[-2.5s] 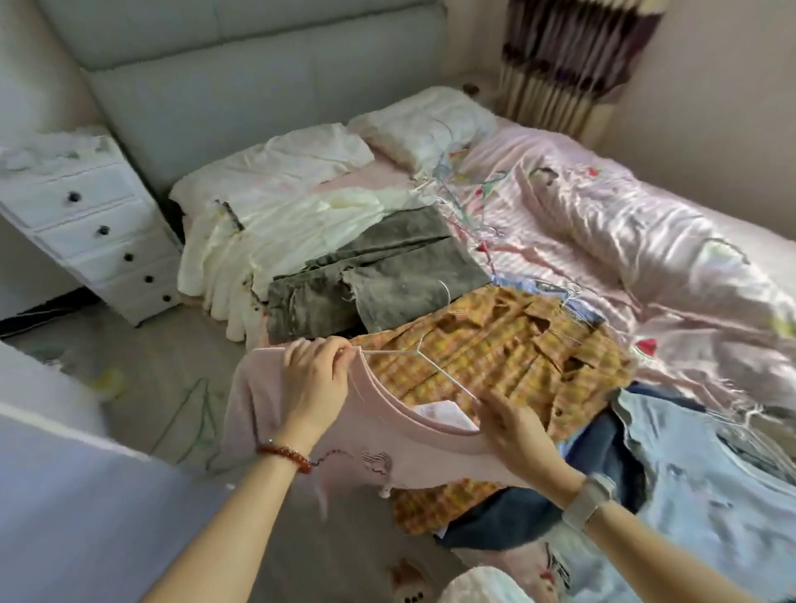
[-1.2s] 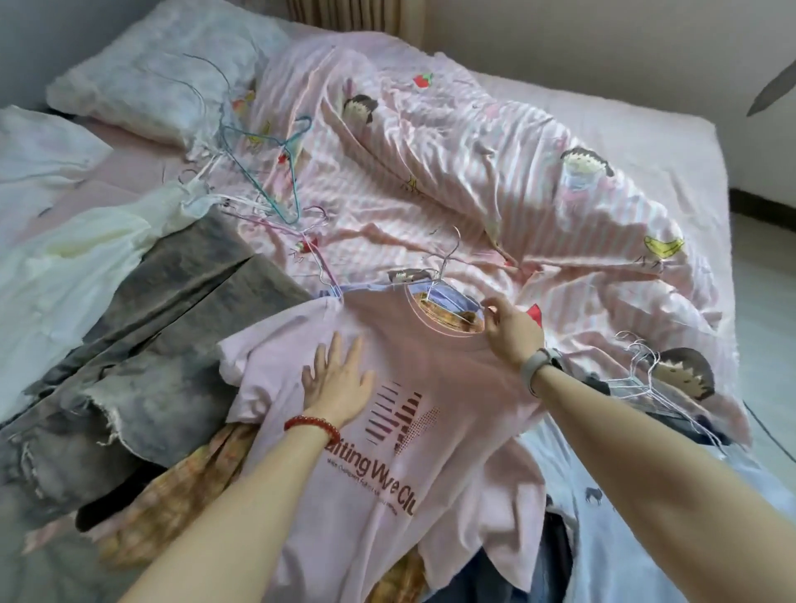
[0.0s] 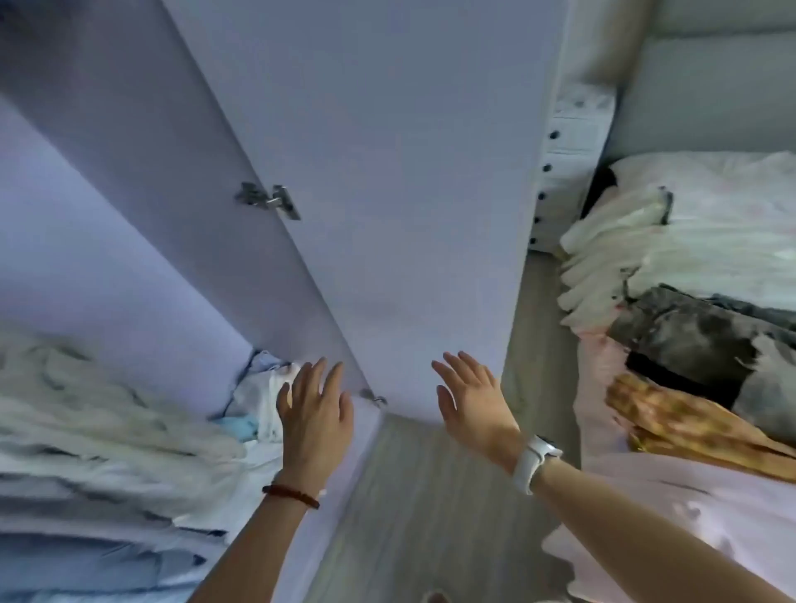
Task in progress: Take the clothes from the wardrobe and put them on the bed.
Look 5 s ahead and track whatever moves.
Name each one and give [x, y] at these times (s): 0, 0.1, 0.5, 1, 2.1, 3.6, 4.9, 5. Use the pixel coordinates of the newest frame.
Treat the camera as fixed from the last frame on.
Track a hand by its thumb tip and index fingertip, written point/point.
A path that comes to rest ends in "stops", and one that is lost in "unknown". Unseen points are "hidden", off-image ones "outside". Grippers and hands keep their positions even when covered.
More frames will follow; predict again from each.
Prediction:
beige trousers on hanger: [93, 404] [93, 404] [93, 404] [77, 396] [353, 446] outside outside outside
left hand: [342, 394]/[341, 378] [254, 401]/[254, 384] outside outside [259, 389]/[269, 381] outside outside outside
right hand: [438, 386]/[433, 372] [358, 390]/[356, 380] [49, 358]/[37, 350] outside [352, 362]/[388, 376] outside outside outside

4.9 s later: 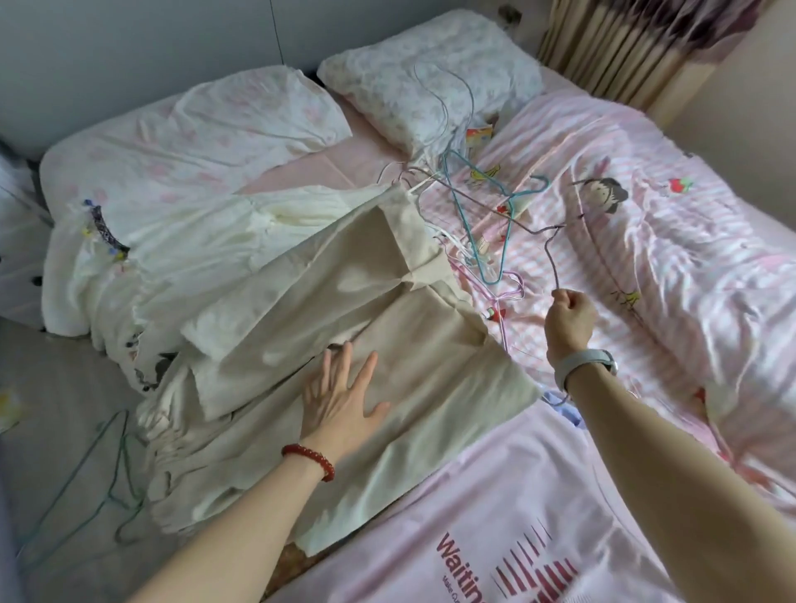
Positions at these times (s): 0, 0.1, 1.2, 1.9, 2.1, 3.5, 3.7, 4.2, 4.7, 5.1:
beige trousers on hanger: [354, 354] [362, 361] [319, 437] stops
left hand: [386, 397]/[372, 346] [389, 406]/[379, 359] outside unknown
right hand: [560, 296]/[552, 294] [555, 303]/[546, 300] outside unknown

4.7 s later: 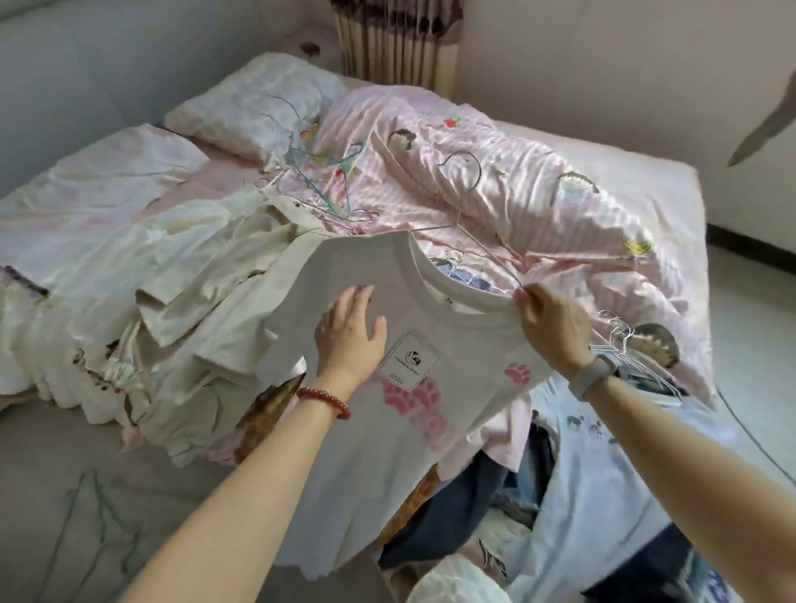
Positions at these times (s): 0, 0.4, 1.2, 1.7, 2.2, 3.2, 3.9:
white T-shirt with pink paw print on hanger: [398, 398] [402, 405] [375, 386] stops
left hand: [378, 313]/[366, 281] [388, 398]/[377, 370] outside unknown
right hand: [523, 286]/[523, 294] [487, 298]/[491, 280] [169, 520]/[166, 510] unknown

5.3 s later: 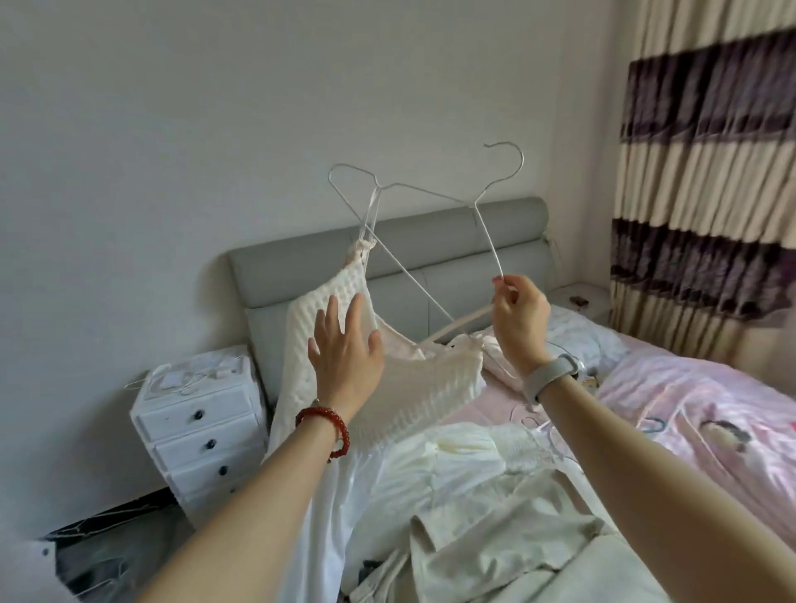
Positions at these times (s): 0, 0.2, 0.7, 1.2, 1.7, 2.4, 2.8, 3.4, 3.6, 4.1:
white strap dress on hanger: [361, 429] [430, 425] [426, 475] [369, 460] stops
left hand: [371, 329]/[355, 292] [432, 336]/[420, 307] [473, 452]/[465, 434] [475, 472]/[470, 457] [424, 484]/[416, 464] unknown
right hand: [501, 278]/[495, 286] [570, 306]/[563, 308] [573, 416]/[566, 420] [581, 441]/[597, 425] [485, 466]/[484, 463] unknown

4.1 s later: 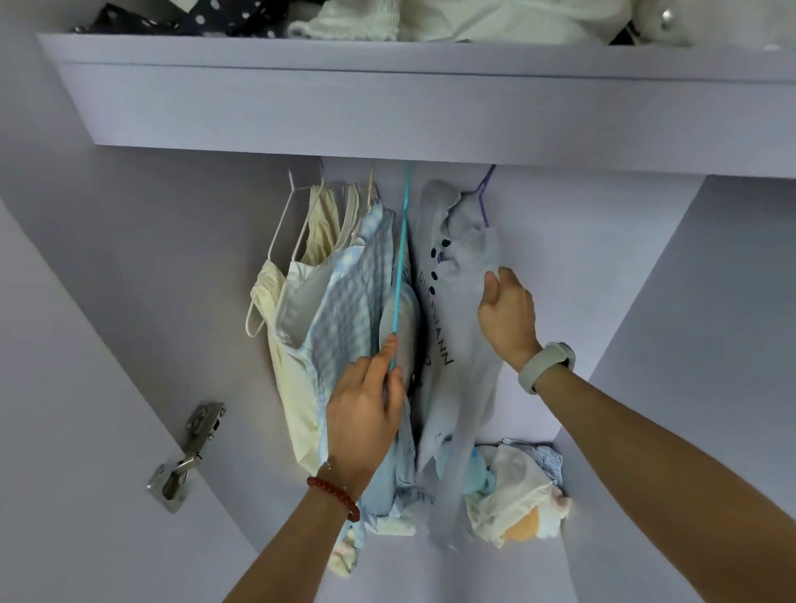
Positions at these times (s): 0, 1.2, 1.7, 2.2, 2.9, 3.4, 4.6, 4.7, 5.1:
gray lettered sweater on purple hanger: [458, 348] outside outside hidden hidden hidden hidden hidden hidden
left hand: [393, 365]/[391, 337] outside unknown
right hand: [491, 274]/[485, 290] outside unknown

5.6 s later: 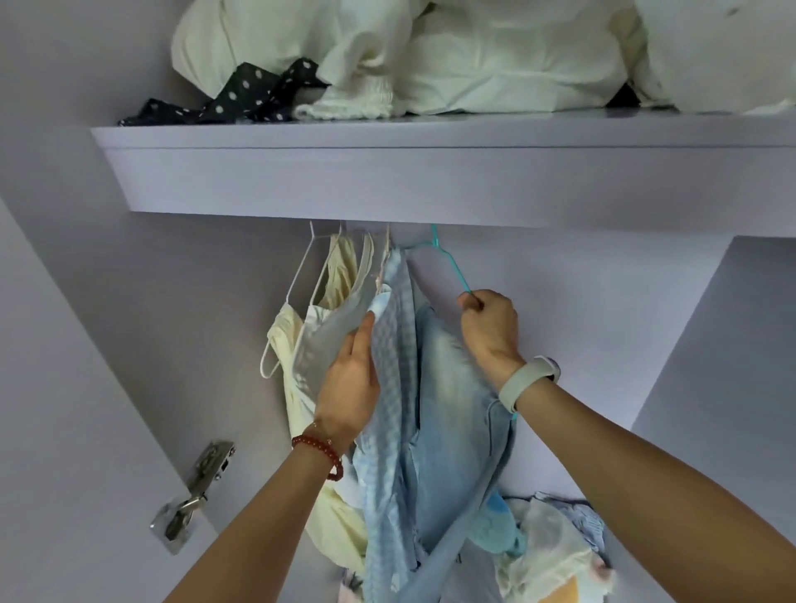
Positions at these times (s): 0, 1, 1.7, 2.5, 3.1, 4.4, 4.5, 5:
blue jeans on teal hanger: [454, 429] [510, 472] outside hidden hidden hidden hidden hidden
left hand: [360, 356]/[365, 308] [372, 363]/[363, 311] outside unknown
right hand: [472, 301]/[457, 303] [594, 315]/[572, 310] outside unknown

